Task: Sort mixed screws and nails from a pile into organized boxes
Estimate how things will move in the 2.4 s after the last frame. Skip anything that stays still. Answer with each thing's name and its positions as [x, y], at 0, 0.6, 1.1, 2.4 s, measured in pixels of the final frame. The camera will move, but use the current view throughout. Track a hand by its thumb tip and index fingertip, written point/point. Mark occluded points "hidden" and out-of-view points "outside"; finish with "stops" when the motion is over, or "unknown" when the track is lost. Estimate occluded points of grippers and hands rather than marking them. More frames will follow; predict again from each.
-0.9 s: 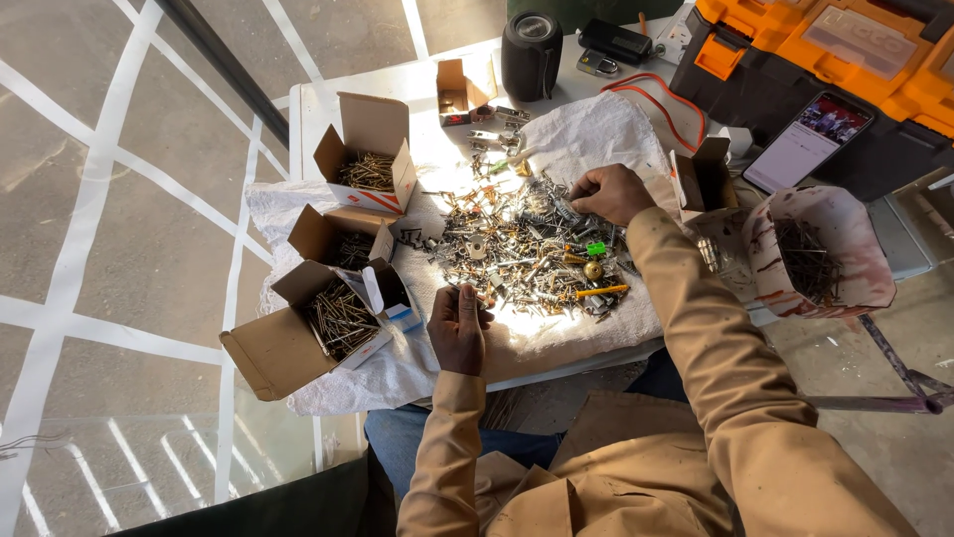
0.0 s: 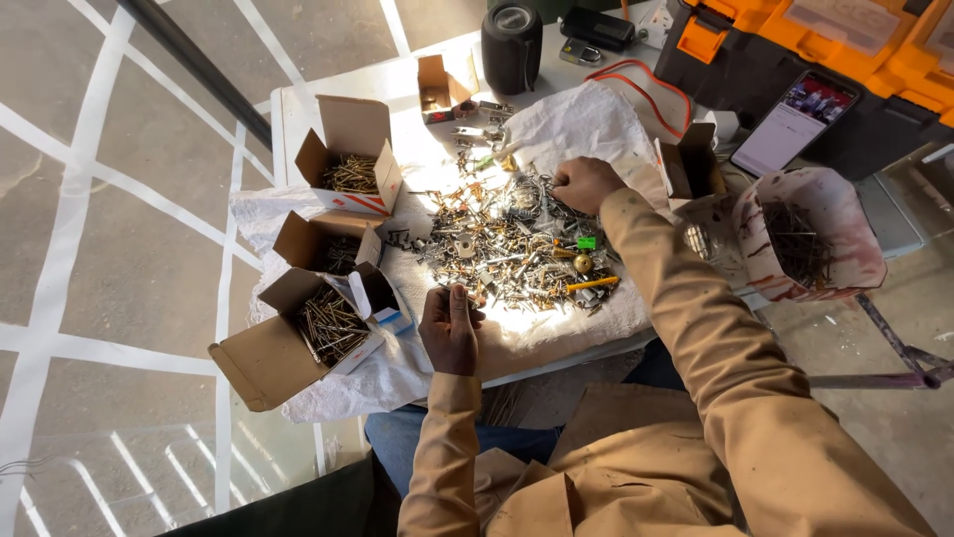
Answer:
small metal screw: [553, 182] [492, 265] [474, 290] [485, 294]
small bunch of screws: [452, 288] [465, 289] [466, 296] [482, 300]
left hand: [458, 284]/[469, 299] [467, 285]/[472, 291] [470, 293]/[470, 292] [484, 299]/[483, 303]
right hand: [555, 193]/[556, 194] [501, 261]/[494, 256] [481, 294]/[478, 293] [563, 204]/[561, 207]

